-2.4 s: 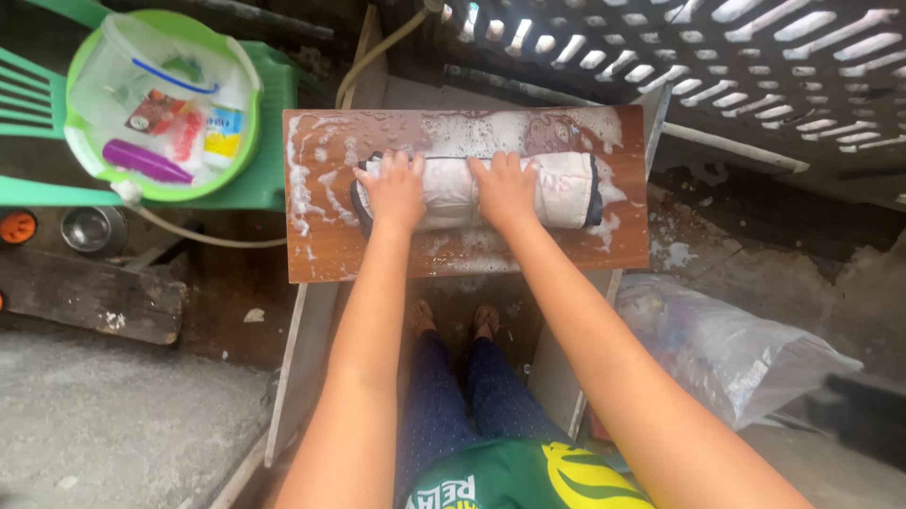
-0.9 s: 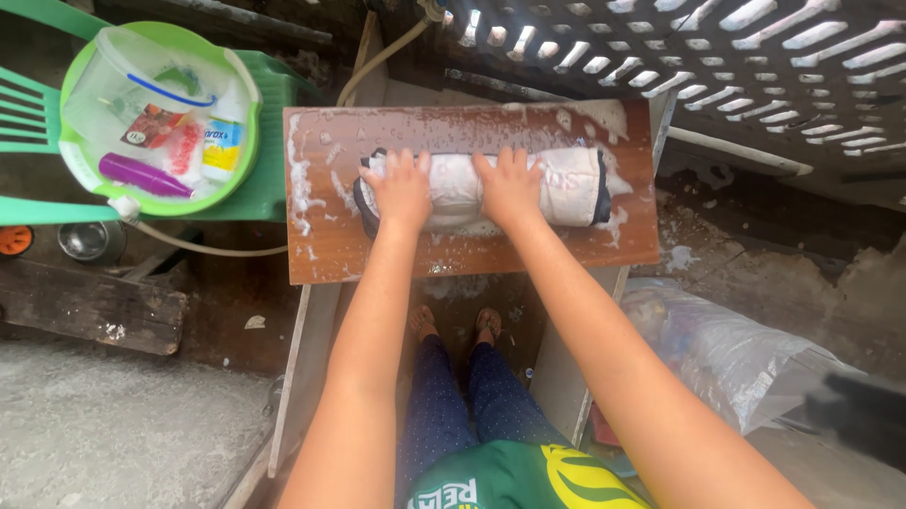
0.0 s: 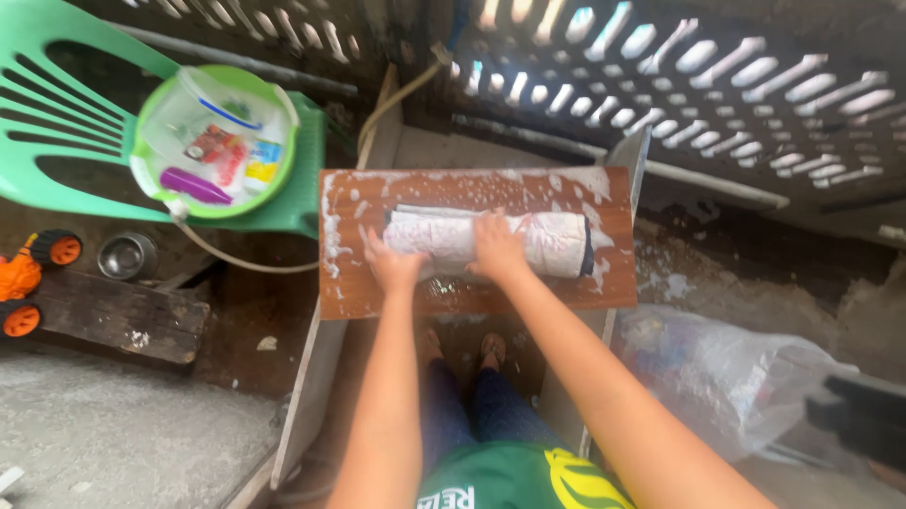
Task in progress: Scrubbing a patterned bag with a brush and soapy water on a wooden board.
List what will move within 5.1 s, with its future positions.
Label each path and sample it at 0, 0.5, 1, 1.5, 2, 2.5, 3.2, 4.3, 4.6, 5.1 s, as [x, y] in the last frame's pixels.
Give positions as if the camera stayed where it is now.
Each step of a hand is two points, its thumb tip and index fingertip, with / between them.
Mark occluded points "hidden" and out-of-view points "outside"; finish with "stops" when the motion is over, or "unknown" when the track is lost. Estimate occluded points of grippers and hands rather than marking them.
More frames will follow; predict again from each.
patterned quilted fabric bag: [486, 242] [520, 238] [563, 205] [541, 219] [558, 227] [537, 229] [553, 174] [553, 118] [549, 113] [532, 77]
left hand: [427, 251]/[368, 227] [445, 232]/[432, 221] [525, 178]/[500, 128] [547, 236]/[504, 138] [562, 225]/[540, 175] [544, 225]/[529, 160] [554, 232]/[523, 151] [546, 223]/[513, 156] [539, 234]/[528, 172] [536, 196]/[512, 128]
right hand: [472, 268]/[480, 218] [454, 258]/[462, 211] [587, 205]/[595, 153] [577, 215]/[570, 172] [567, 228]/[561, 155] [576, 172]/[566, 127] [555, 219]/[553, 143] [547, 210]/[551, 132] [543, 207]/[541, 136] [536, 207]/[536, 141]

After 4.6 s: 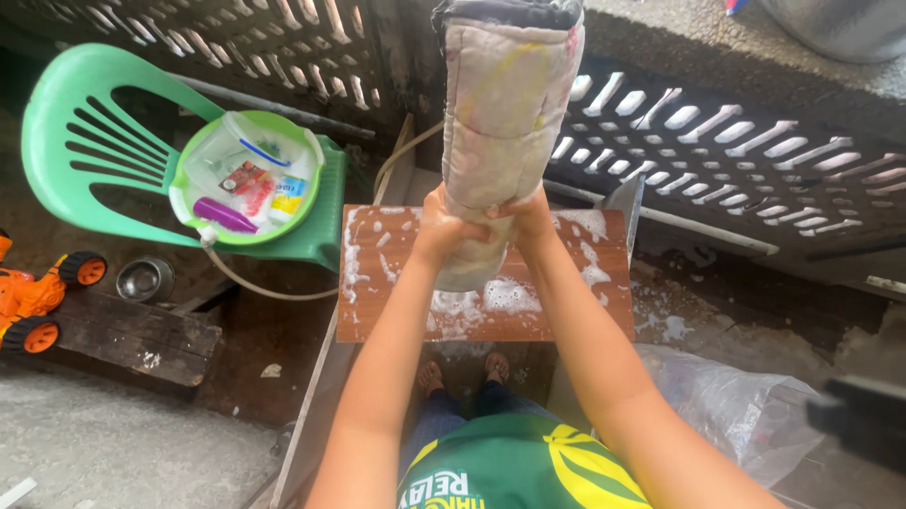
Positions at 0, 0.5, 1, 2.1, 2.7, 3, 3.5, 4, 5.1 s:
patterned quilted fabric bag: [498, 134] [480, 103] [460, 131] [462, 123] [469, 116] [486, 123] [466, 137] [400, 190] [410, 225]
brown wooden board: [484, 274] [484, 274] [484, 274] [484, 274] [484, 274] [484, 274] [484, 274] [484, 274] [466, 252]
left hand: [491, 236]/[483, 184] [485, 201]/[468, 145] [477, 242]/[443, 179] [480, 182]/[459, 142] [502, 180]/[463, 145] [513, 187]/[480, 151] [501, 217]/[468, 180] [435, 244]/[400, 221] [445, 295]/[454, 265]
right hand: [493, 212]/[494, 154] [484, 210]/[488, 157] [478, 192]/[467, 150] [485, 181]/[475, 152] [514, 168]/[465, 158] [515, 179]/[473, 167] [509, 196]/[468, 181] [448, 248]/[445, 237] [473, 306]/[464, 280]

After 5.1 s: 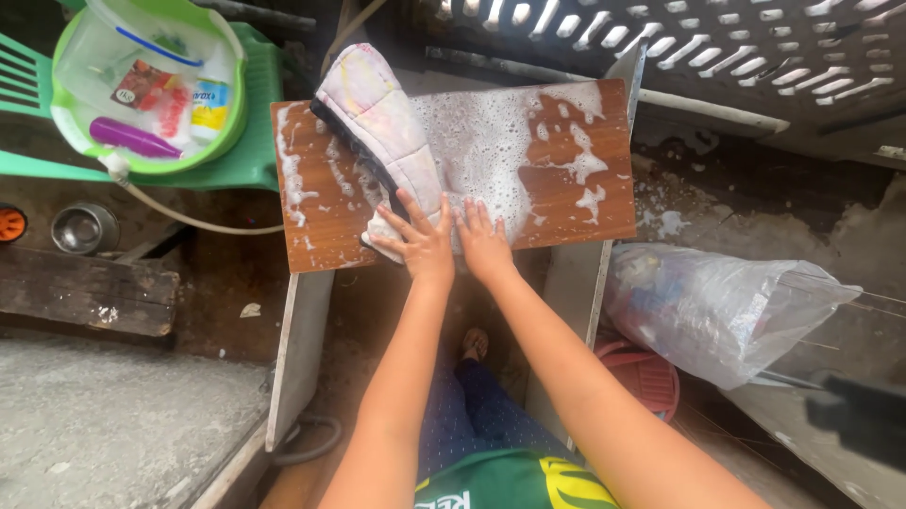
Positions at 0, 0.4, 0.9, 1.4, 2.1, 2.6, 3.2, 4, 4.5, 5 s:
patterned quilted fabric bag: [385, 148] [382, 107] [375, 84] [382, 79] [383, 86] [382, 97] [380, 150] [401, 164] [469, 185] [529, 172]
brown wooden board: [456, 174] [454, 139] [447, 113] [449, 110] [446, 116] [445, 130] [443, 184] [455, 202] stops
left hand: [437, 228]/[444, 192] [437, 202]/[437, 150] [429, 164]/[427, 118] [431, 154]/[432, 114] [431, 157]/[432, 120] [436, 174]/[435, 136] [448, 244]/[435, 201] [417, 212]/[400, 201] [449, 164]/[422, 159] [517, 181]/[491, 153]
right hand: [470, 236]/[457, 208] [465, 205]/[452, 171] [462, 187]/[445, 147] [460, 184]/[448, 143] [454, 196]/[448, 145] [454, 210]/[450, 156] [453, 245]/[450, 209] [431, 216]/[446, 178] [517, 163]/[525, 154] [566, 182]/[591, 169]

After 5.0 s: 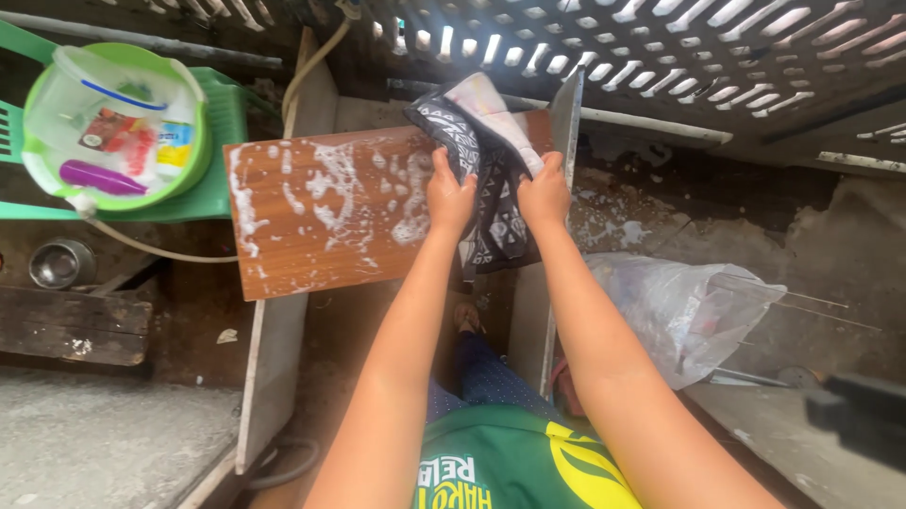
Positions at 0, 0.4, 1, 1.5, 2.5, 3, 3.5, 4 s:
patterned quilted fabric bag: [484, 167] [479, 163] [462, 187] [420, 189] [414, 184] stops
clear plastic pail with blue handle: [96, 96] [96, 96] [96, 96] [96, 96] [96, 96] [88, 119] [131, 105] [89, 104]
left hand: [471, 176]/[445, 149] [468, 191]/[440, 166] [358, 205]/[344, 182] [330, 210]/[281, 180] [241, 200]/[234, 191] [198, 177]/[188, 159] [236, 183]/[222, 171] [164, 160]/[186, 162]
right hand: [521, 175]/[546, 161] [481, 213]/[484, 178] [373, 229]/[367, 198] [347, 245]/[339, 208] [248, 209]/[233, 191] [165, 137]/[177, 100] [211, 136]/[230, 141] [169, 168]/[168, 162]

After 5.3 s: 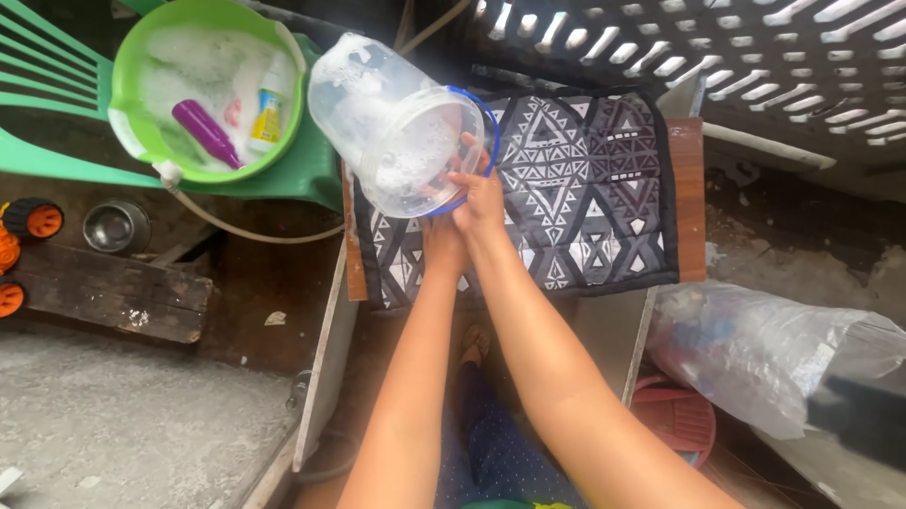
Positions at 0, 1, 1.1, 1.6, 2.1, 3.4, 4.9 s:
clear plastic pail with blue handle: [399, 127] [424, 127] [448, 127] [591, 128] [566, 132] [308, 76] [184, 62]
left hand: [477, 222]/[457, 185] [486, 205]/[479, 175] [497, 204]/[493, 176] [587, 219]/[588, 190] [589, 223]/[582, 189] [331, 148]/[324, 143] [270, 152]/[255, 141]
right hand: [452, 179]/[465, 135] [479, 187]/[492, 150] [498, 190]/[513, 155] [609, 205]/[634, 175] [592, 202]/[612, 177] [362, 121]/[379, 100] [282, 162]/[296, 129]

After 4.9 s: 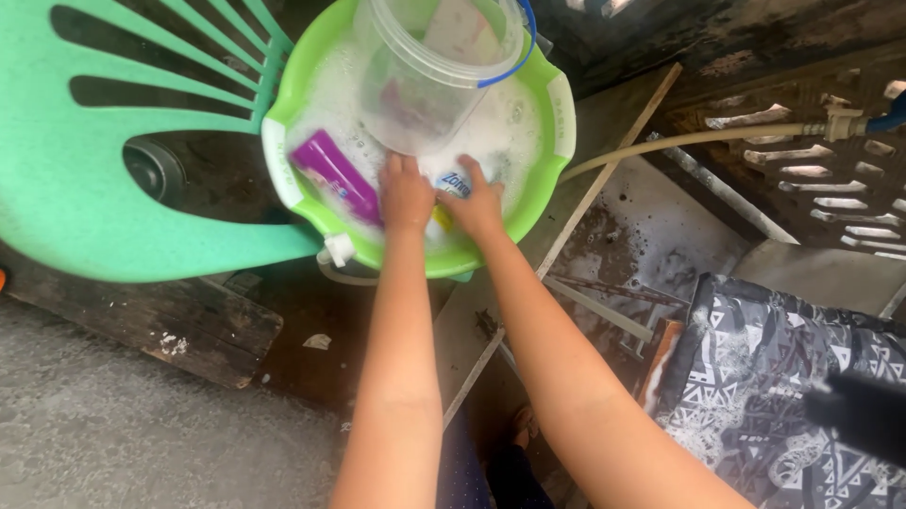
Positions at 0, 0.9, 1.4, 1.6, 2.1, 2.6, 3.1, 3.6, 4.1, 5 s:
white bleach bottle with blue and yellow label: [453, 191] [471, 183] [454, 196] [448, 211] [545, 309] outside outside outside outside outside
red scrub brush: hidden hidden [407, 188] [396, 200] [444, 234] [744, 407] [652, 382] [659, 382] [673, 388] [673, 388]
left hand: [423, 173]/[408, 151] [424, 198]/[423, 185] [425, 199]/[411, 193] [430, 202]/[396, 207] [472, 275]/[480, 266] outside [692, 506]/[692, 487] [673, 496]/[665, 479] [588, 475]/[585, 443] outside
right hand: [437, 196]/[465, 154] [430, 206]/[466, 151] [432, 198]/[456, 189] [440, 194]/[447, 197] [514, 298]/[529, 262] outside outside/[841, 490] outside outside outside

